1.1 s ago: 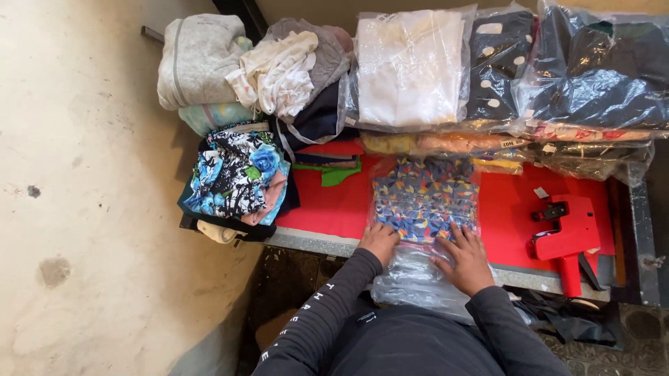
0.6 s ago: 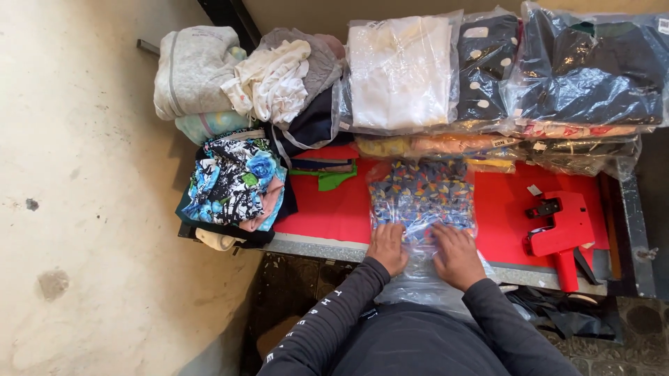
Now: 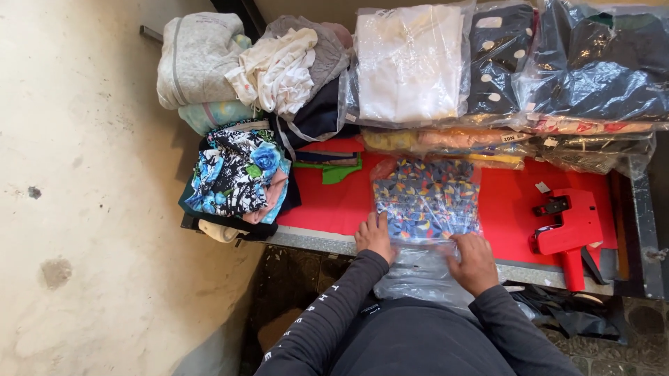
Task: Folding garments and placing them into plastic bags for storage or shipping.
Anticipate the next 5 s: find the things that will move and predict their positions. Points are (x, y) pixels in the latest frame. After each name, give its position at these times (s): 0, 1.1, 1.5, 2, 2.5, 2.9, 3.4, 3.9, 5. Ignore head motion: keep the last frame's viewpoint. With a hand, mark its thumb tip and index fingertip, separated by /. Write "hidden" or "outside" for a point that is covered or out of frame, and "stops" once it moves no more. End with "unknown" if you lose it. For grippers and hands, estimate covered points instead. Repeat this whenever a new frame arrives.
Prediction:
colorful patterned garment in clear plastic bag: (426, 203) (426, 204) (425, 209) (424, 208) (425, 222) (425, 216) stops
left hand: (393, 250)/(383, 215) (383, 264)/(372, 243) (379, 258)/(377, 234) (373, 254)/(384, 234) (379, 221)/(382, 220) (369, 202)/(370, 203) (407, 223)/(404, 213) (415, 221)/(406, 197) (415, 213)/(409, 193)
right hand: (454, 249)/(451, 236) (484, 272)/(487, 243) (500, 261)/(497, 241) (490, 273)/(481, 243) (488, 229)/(483, 228) (481, 213)/(477, 215) (469, 213)/(482, 216) (439, 212)/(444, 189) (437, 209)/(440, 192)

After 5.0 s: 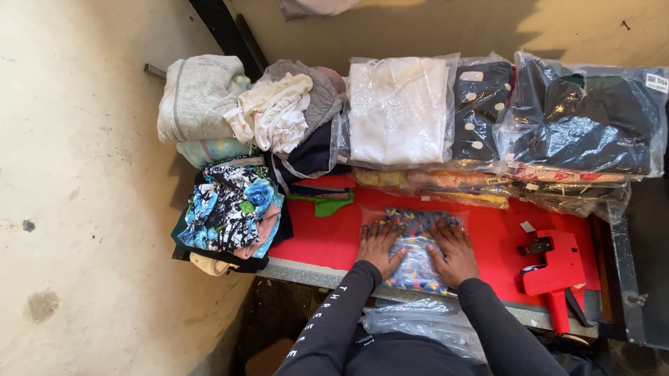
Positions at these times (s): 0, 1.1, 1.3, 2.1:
left hand: (406, 251)/(401, 231) (402, 250)/(399, 231) (394, 249)/(392, 227) (378, 240)/(372, 225)
right hand: (428, 248)/(430, 230) (438, 247)/(431, 229) (437, 253)/(436, 229) (449, 252)/(468, 232)

